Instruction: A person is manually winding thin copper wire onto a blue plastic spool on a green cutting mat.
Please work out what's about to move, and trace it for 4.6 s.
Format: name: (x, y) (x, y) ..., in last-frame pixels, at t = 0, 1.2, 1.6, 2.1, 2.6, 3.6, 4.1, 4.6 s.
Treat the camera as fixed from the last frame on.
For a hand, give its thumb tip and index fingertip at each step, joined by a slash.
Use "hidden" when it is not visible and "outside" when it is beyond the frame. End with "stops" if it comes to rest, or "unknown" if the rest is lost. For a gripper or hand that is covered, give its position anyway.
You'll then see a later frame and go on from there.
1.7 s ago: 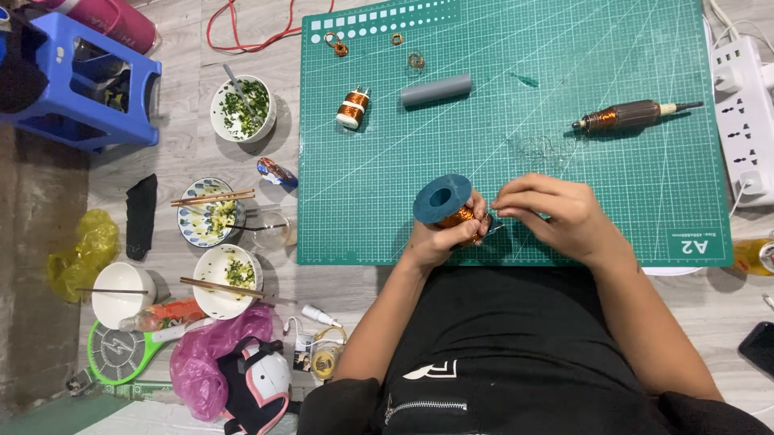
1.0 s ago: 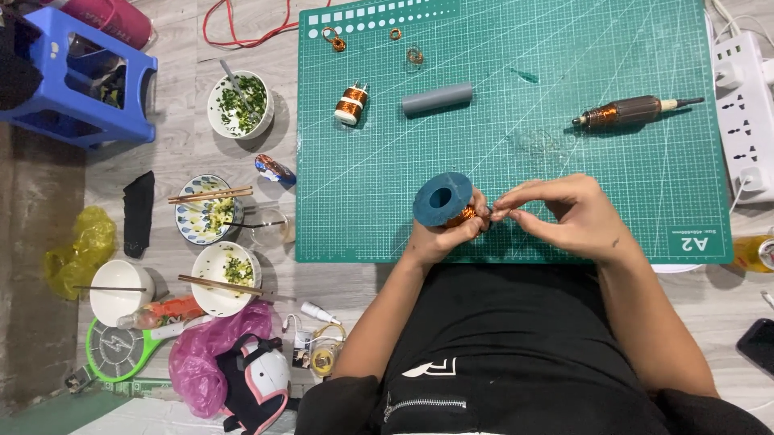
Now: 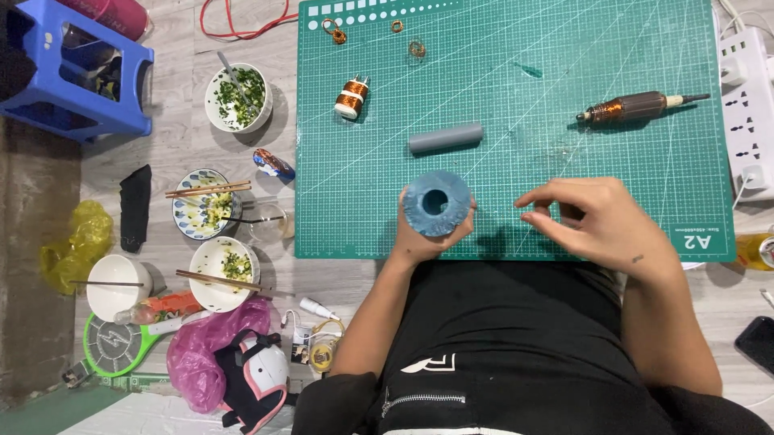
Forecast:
blue plastic spool of copper wire: (438, 205) (436, 214) (436, 216) (442, 218) (448, 226) (444, 204) (435, 208) (435, 202)
loose tangle of thin copper wire: (550, 147) (551, 147) (551, 148) (550, 142) (547, 149) (552, 142) (549, 132) (548, 135)
left hand: (470, 223)/(460, 194) (484, 218)/(465, 218) (481, 223)/(470, 222) (482, 235)/(467, 210) (471, 231)/(463, 212) (472, 217)/(454, 207) (469, 222)/(452, 204) (474, 219)/(447, 180)
right hand: (528, 221)/(519, 208) (493, 215)/(484, 213) (489, 222)/(483, 228) (519, 196)/(511, 194) (505, 236)/(500, 202) (495, 233)/(485, 220) (506, 195)/(496, 194) (518, 180)/(509, 179)

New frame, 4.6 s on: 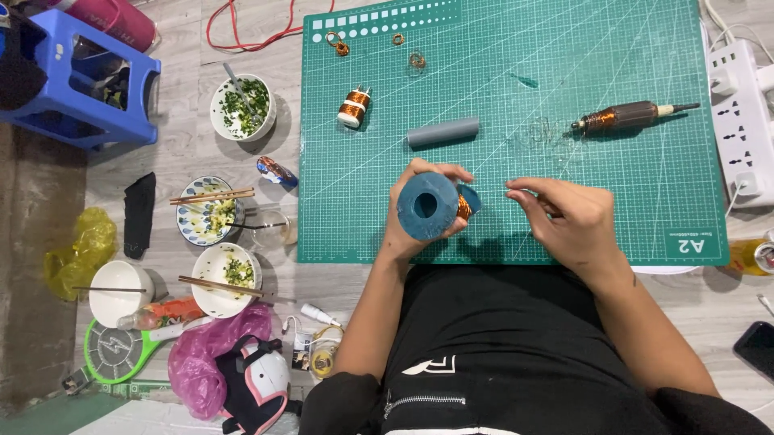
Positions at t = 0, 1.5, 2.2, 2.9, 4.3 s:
blue plastic spool of copper wire: (435, 205) (459, 234) (418, 186) (419, 180) (444, 184)
loose tangle of thin copper wire: (545, 140) (560, 161) (564, 163) (565, 163) (587, 148)
left hand: (473, 222)/(448, 183) (436, 226)/(451, 194) (396, 189)/(400, 161) (394, 183)/(395, 163) (432, 188)/(446, 159)
right hand: (516, 184)/(507, 182) (499, 195)/(478, 197) (464, 238)/(457, 240) (468, 227)/(471, 240) (481, 181)/(475, 182)

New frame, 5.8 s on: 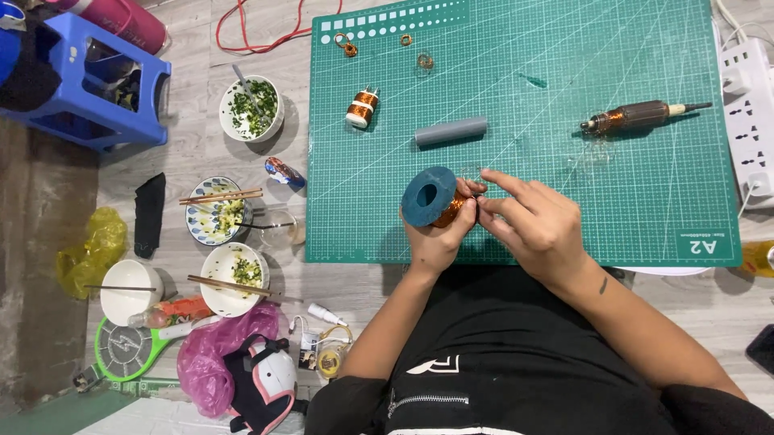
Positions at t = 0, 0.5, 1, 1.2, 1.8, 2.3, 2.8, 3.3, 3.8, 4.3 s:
loose tangle of thin copper wire: (593, 153) (582, 162) (580, 169) (580, 170) (576, 160) (573, 170) (570, 179) (582, 163) (578, 164) (574, 166)
left hand: (479, 196)/(475, 195) (478, 208)/(465, 196) (474, 208)/(457, 200) (477, 209)/(465, 201) (477, 206)/(476, 202) (477, 209)/(474, 199) (466, 205)/(460, 186) (467, 204)/(461, 184) (462, 204)/(451, 185) (487, 208)/(482, 206)
right hand: (482, 198)/(488, 204) (497, 214)/(495, 214) (497, 210)/(497, 207) (489, 209)/(492, 204) (504, 198)/(512, 186) (548, 162)/(529, 164) (590, 141)/(588, 134) (572, 167)/(581, 139) (594, 180)/(609, 79) (494, 214)/(498, 197)

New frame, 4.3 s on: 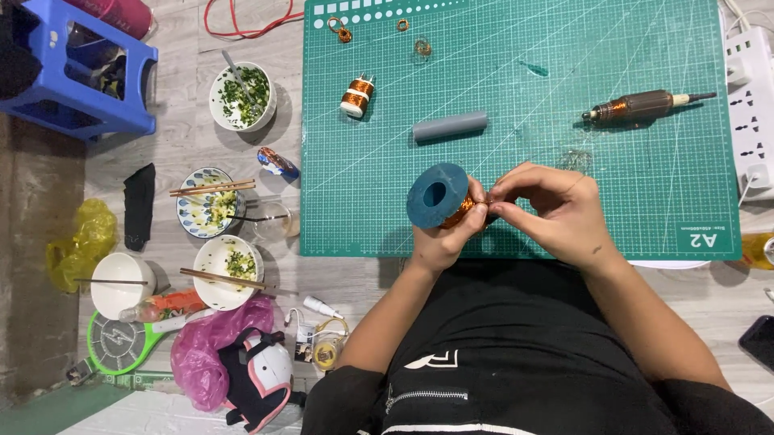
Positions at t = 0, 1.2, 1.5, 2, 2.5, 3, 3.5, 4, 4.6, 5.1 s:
blue plastic spool of copper wire: (445, 201) (445, 200) (451, 198) (457, 198) (459, 197) (454, 194) (457, 197) (456, 193) (465, 200) (463, 200)
loose tangle of thin copper wire: (576, 160) (587, 161) (585, 161) (587, 162) (591, 165) (584, 161) (590, 164) (592, 159) (600, 154) (610, 150)
left hand: (485, 204)/(480, 201) (488, 199)/(481, 197) (490, 207)/(485, 204) (495, 213)/(489, 207) (497, 210)/(489, 203) (494, 198)/(491, 196) (498, 200)/(493, 198) (495, 198)/(493, 195) (505, 211)/(503, 205) (496, 223)/(495, 205)
right hand: (492, 210)/(498, 192) (495, 198)/(499, 186) (506, 205)/(494, 180) (501, 204)/(502, 207) (513, 198)/(510, 199) (518, 215)/(515, 181) (506, 215)/(502, 180) (511, 192)/(508, 159) (508, 173)/(504, 158) (520, 190)/(504, 161)

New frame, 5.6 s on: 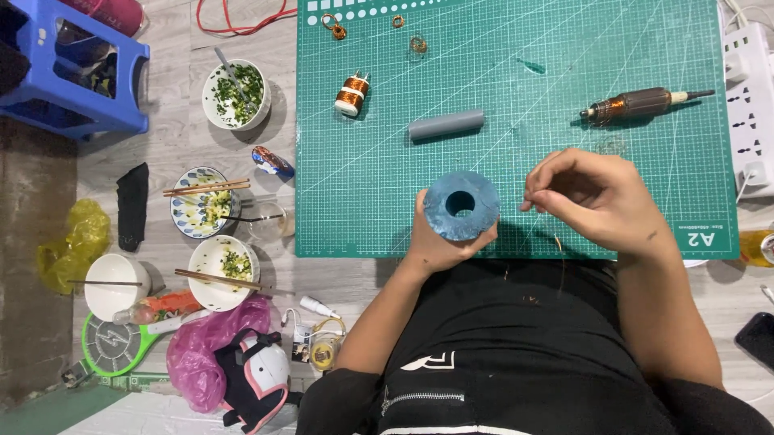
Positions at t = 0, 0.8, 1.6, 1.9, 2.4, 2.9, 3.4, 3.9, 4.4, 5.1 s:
blue plastic spool of copper wire: (461, 207) (465, 222) (464, 219) (475, 224) (472, 226) (471, 226) (463, 220) (455, 218) (446, 207) (465, 208)
loose tangle of thin copper wire: (611, 147) (596, 153) (597, 155) (607, 148) (600, 154) (593, 157) (596, 152) (612, 144) (614, 139) (619, 144)
left hand: (492, 231)/(469, 189) (497, 248)/(483, 210) (497, 248)/(474, 196) (512, 236)/(485, 224) (511, 235)/(481, 224) (509, 231)/(490, 219) (499, 239)/(484, 213) (491, 233)/(473, 196) (481, 228)/(480, 202) (493, 234)/(501, 209)
right hand: (536, 202)/(537, 193) (512, 214)/(527, 193) (520, 212)/(516, 189) (517, 202)/(508, 191) (515, 209)/(521, 189) (508, 216)/(532, 195) (521, 235)/(522, 210) (534, 191)/(524, 177) (531, 188)/(519, 183) (518, 190)/(522, 187)

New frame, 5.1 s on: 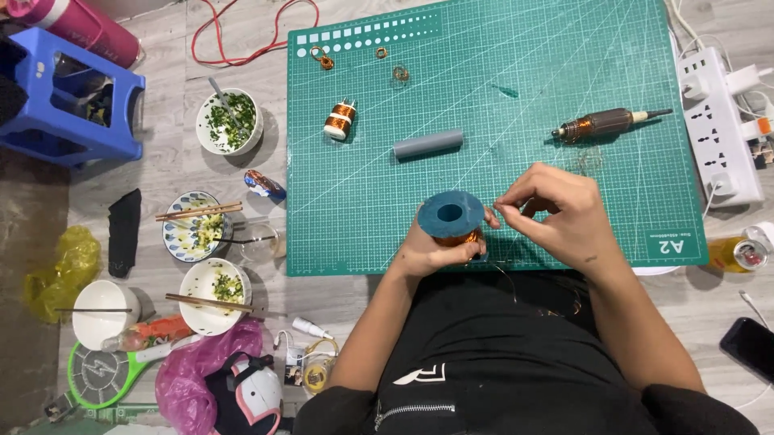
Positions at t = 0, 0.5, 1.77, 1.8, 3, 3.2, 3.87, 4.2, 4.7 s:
blue plastic spool of copper wire: (452, 220) (454, 224) (445, 220) (445, 219) (437, 210) (437, 210) (438, 210) (447, 220) (414, 236)
loose tangle of thin copper wire: (588, 160) (586, 166) hidden hidden (566, 171) (564, 169) (594, 172) (610, 173) (624, 148)
left hand: (480, 244)/(486, 221) (483, 253)/(488, 228) (471, 251)/(476, 213) (473, 249)/(477, 213) (461, 228)/(463, 194) (462, 228)/(461, 193) (466, 228)/(463, 194) (468, 247)/(468, 219) (426, 274)/(419, 238)
right hand: (501, 202)/(504, 199) (506, 208)/(503, 207) (517, 194)/(510, 160) (525, 200)/(513, 162) (556, 220)/(558, 173) (581, 216)/(566, 190) (560, 209)/(556, 156) (638, 208)/(611, 235) (633, 204)/(627, 229)

